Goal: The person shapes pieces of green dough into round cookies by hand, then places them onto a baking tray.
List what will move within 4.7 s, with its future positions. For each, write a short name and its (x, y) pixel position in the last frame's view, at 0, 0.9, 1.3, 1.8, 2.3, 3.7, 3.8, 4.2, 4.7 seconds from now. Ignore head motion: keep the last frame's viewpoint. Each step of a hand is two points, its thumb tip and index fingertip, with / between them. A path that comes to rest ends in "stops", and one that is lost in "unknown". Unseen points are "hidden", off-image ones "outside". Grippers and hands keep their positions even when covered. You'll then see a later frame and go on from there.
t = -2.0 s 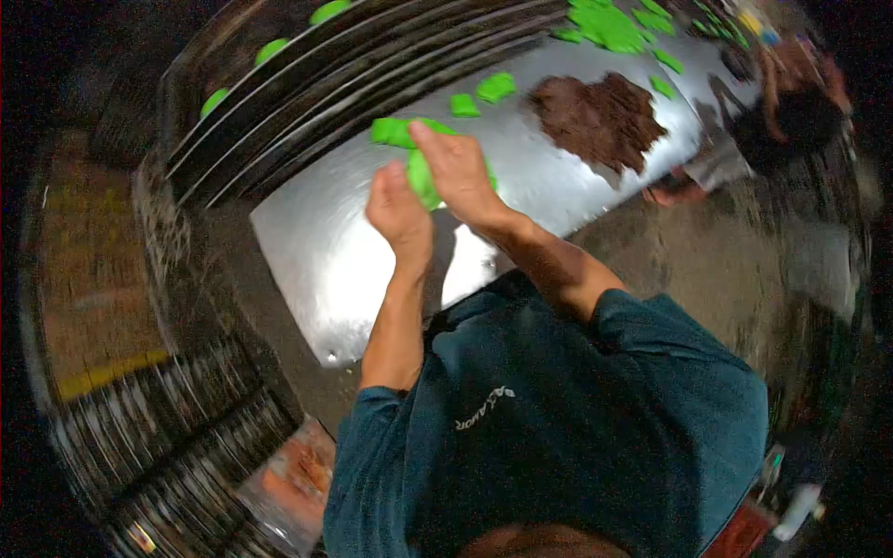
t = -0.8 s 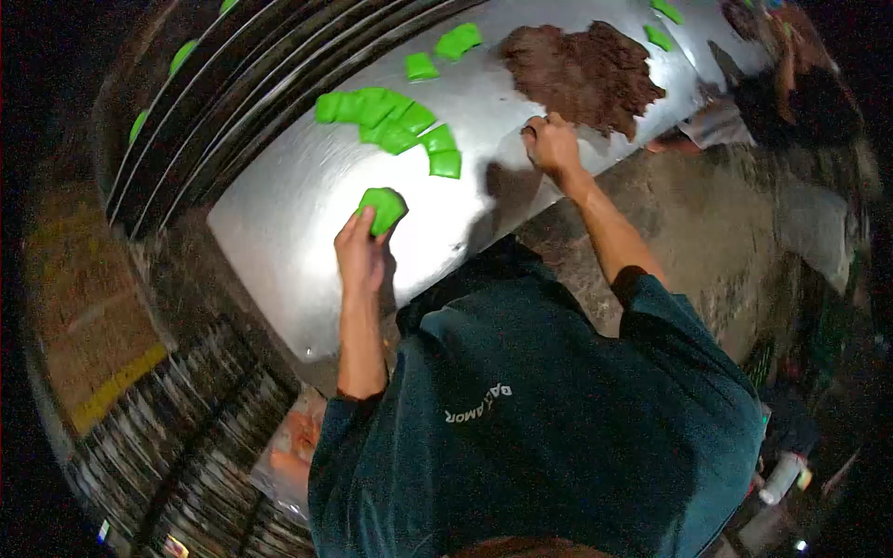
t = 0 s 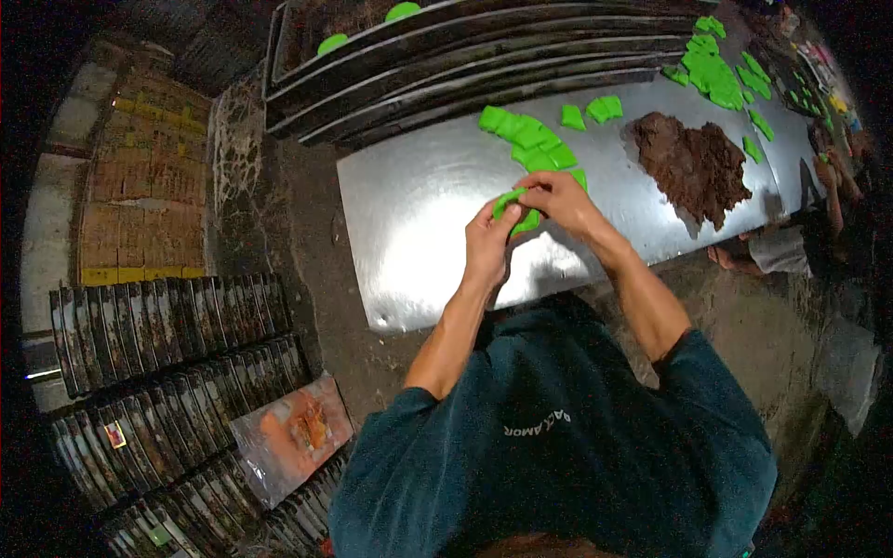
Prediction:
green dough piece: (516, 209) (515, 189) (481, 211) (532, 269) hidden hidden hidden hidden hidden
green dough piece: (578, 180) (578, 180) (578, 180) (578, 180) (578, 180) (493, 183) (502, 196) (510, 215) (472, 222)
left hand: (516, 207)/(517, 196) (482, 165)/(521, 181) (473, 193)/(501, 209) (409, 275)/(413, 268) (478, 241)/(472, 241) (464, 166)/(477, 181) (478, 174)/(496, 184) (511, 206)/(515, 204) (472, 210)/(478, 206)
right hand: (526, 198)/(521, 190) (527, 210)/(521, 191) (504, 238)/(495, 227) (541, 257)/(537, 243) (557, 266)/(551, 252) (488, 146)/(488, 161) (515, 154)/(515, 171) (625, 177)/(627, 170) (645, 202)/(642, 193)

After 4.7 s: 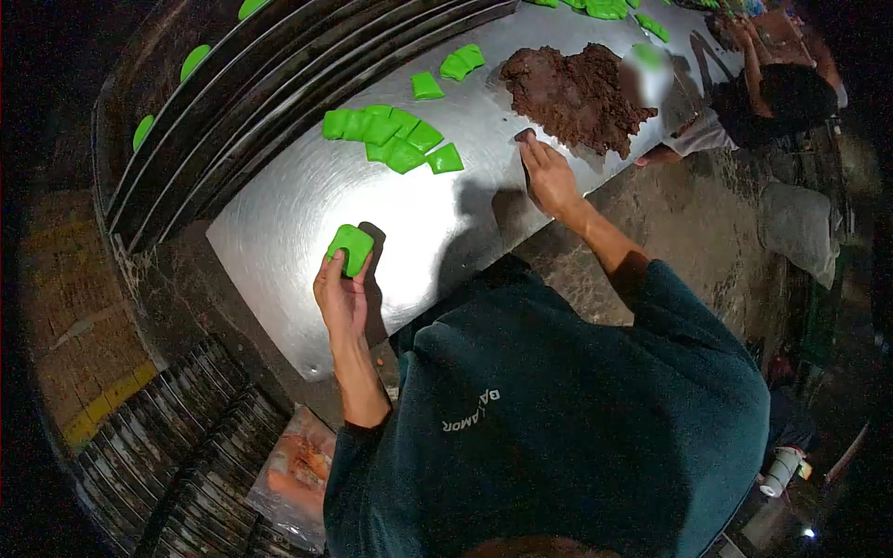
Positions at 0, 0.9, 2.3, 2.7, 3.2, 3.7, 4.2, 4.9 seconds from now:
green dough piece: (350, 248) (354, 237) (334, 247) (446, 255) (415, 165) (369, 27) outside outside
green dough piece: (445, 159) (445, 159) (445, 159) (445, 159) (445, 159) (389, 206) (327, 265) (357, 234)
small lump of brown filling: (523, 137) (349, 248) hidden hidden hidden hidden hidden hidden
left hand: (340, 250)/(346, 240) (333, 255)/(345, 236) (288, 267)/(329, 252) (349, 290)/(357, 271) (322, 270)/(322, 256) (439, 169)/(440, 155) (316, 268)/(312, 260) (381, 204)/(399, 202)
right hand: (532, 157)/(527, 147) (351, 235)/(350, 217) (336, 304)/(314, 301) (453, 276)/(442, 270) (402, 271)/(388, 233) (352, 26)/outside (195, 17)/(196, 12) (409, 212)/(414, 208)

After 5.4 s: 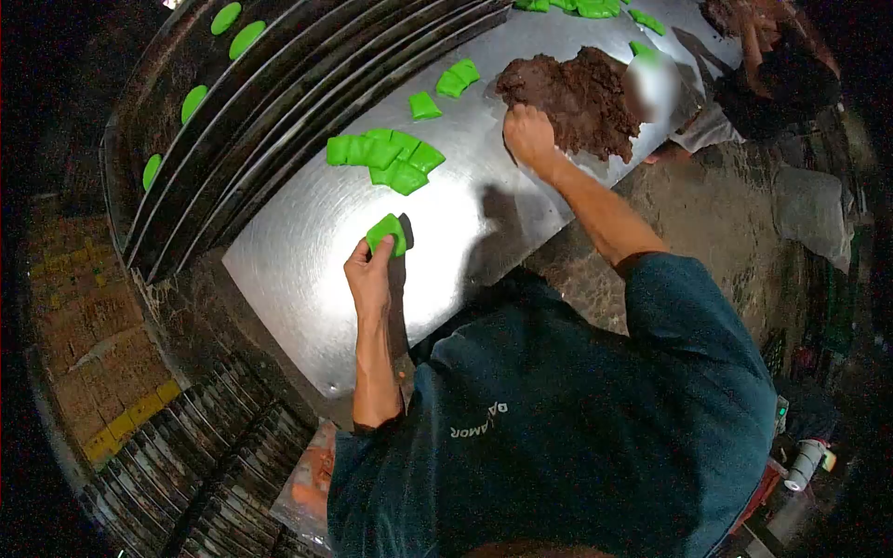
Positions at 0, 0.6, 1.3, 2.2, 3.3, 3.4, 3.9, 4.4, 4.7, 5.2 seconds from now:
green dough piece: (386, 236) (364, 266) (357, 251) (318, 304) (439, 301) (439, 301) (464, 297) (144, 72) (177, 78) (177, 78)
green dough piece: (336, 149) (336, 149) (336, 149) (336, 149) (336, 149) (336, 149) (335, 149) (316, 297) (326, 314) (301, 372)
green dough piece: (357, 149) (357, 149) (357, 149) (357, 149) (357, 149) (357, 149) (332, 203) (309, 262) (311, 280) (310, 300)
small lump of brown filling: hidden (503, 151) (363, 245) hidden hidden hidden hidden hidden hidden hidden
left hand: (387, 239)/(388, 231) (353, 265)/(361, 256) (369, 246)/(359, 225) (280, 276)/(324, 260) (325, 346)/(328, 334) (314, 358)/(316, 347) (387, 161)/(376, 148) (307, 298)/(300, 291) (323, 323)/(311, 318) (293, 382)/(278, 371)
right hand: (515, 126)/(515, 123) (496, 157)/(500, 147) (373, 242)/(368, 231) (333, 296)/(316, 290) (427, 287)/(427, 273) (399, 277)/(382, 252) (476, 286)/(468, 271) (156, 72)/(155, 60) (144, 185)/(139, 182) (311, 327)/(305, 304)

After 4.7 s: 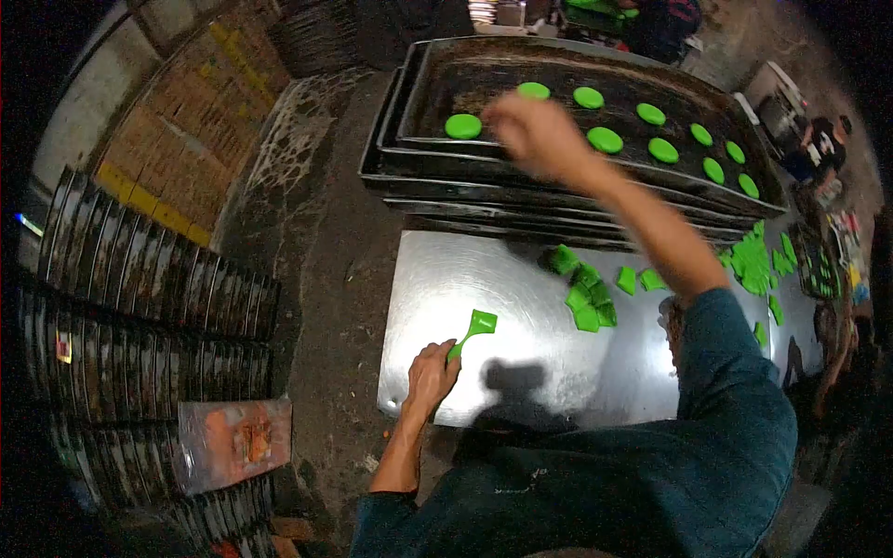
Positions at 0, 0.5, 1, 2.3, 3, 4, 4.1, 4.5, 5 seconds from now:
green dough piece: (453, 352) (404, 373) hidden (576, 345) (582, 337) (591, 330) (572, 332) (531, 356) (553, 404)
green dough piece: (483, 322) (465, 332) (472, 330) (472, 330) (472, 330) (472, 330) (472, 330) (472, 330) (475, 347)
left hand: (460, 357)/(453, 345) (413, 375)/(405, 356) (559, 324)/(561, 333) (572, 327)/(580, 326) (588, 348)/(588, 323) (589, 301)/(601, 326) (570, 302)/(582, 325) (521, 329)/(541, 342) (492, 328)/(490, 313)
right hand: (499, 139)/(491, 130) (466, 354)/(466, 333) (573, 342)/(568, 340) (596, 342)/(596, 329) (599, 358)/(601, 344) (606, 339)/(611, 323) (582, 357)/(585, 342) (538, 360)/(540, 345) (566, 421)/(556, 412)

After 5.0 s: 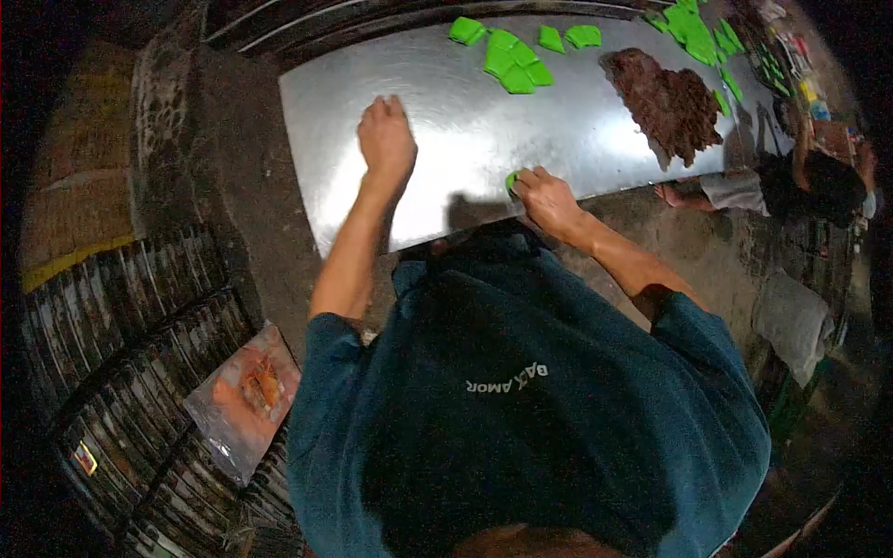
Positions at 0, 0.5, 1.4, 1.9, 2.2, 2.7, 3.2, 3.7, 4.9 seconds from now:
green dough piece: (513, 181) (514, 196) outside stops
green dough piece: (397, 148) (407, 164) (370, 184) (444, 113) (497, 72) (505, 100) (543, 80) (504, 94) (501, 97)
left hand: (406, 116)/(398, 102) (407, 159)/(397, 156) (352, 180)/(349, 172) (353, 53)/(369, 67) (472, 80)/(484, 81) (511, 91)/(507, 88) (532, 56)/(544, 61) (510, 91)/(503, 72) (484, 72)/(517, 85)
right hand: (536, 196)/(520, 189) (474, 156)/(473, 122) outside (367, 43)/(382, 45) (504, 97)/(508, 86) (630, 58)/(634, 57) (572, 66)/(569, 51) (532, 95)/(528, 78) (527, 116)/(518, 101)

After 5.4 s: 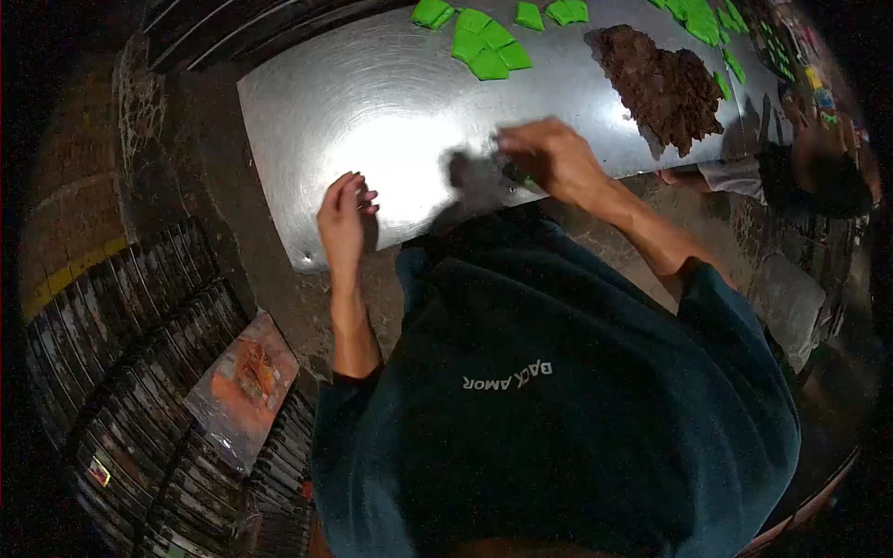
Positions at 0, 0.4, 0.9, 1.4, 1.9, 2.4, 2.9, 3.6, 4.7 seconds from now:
green dough piece: (518, 173) (598, 32) hidden hidden hidden hidden hidden hidden hidden
green dough piece: (428, 11) (428, 11) (393, 49) (376, 162) (470, 48) (530, 99) (494, 99) (502, 72) (525, 57)
small lump of brown filling: hidden hidden hidden hidden hidden hidden (637, 33) (512, 64) hidden
left hand: (353, 181)/(358, 171) (404, 73)/(392, 56) (390, 30)/(388, 30) (385, 159)/(372, 153) (458, 22)/(459, 23) (522, 95)/(526, 97) (509, 90)/(498, 78) (516, 65)/(513, 56) (496, 32)/(526, 44)
right hand: (515, 163)/(510, 142) (494, 157)/(485, 121) unknown

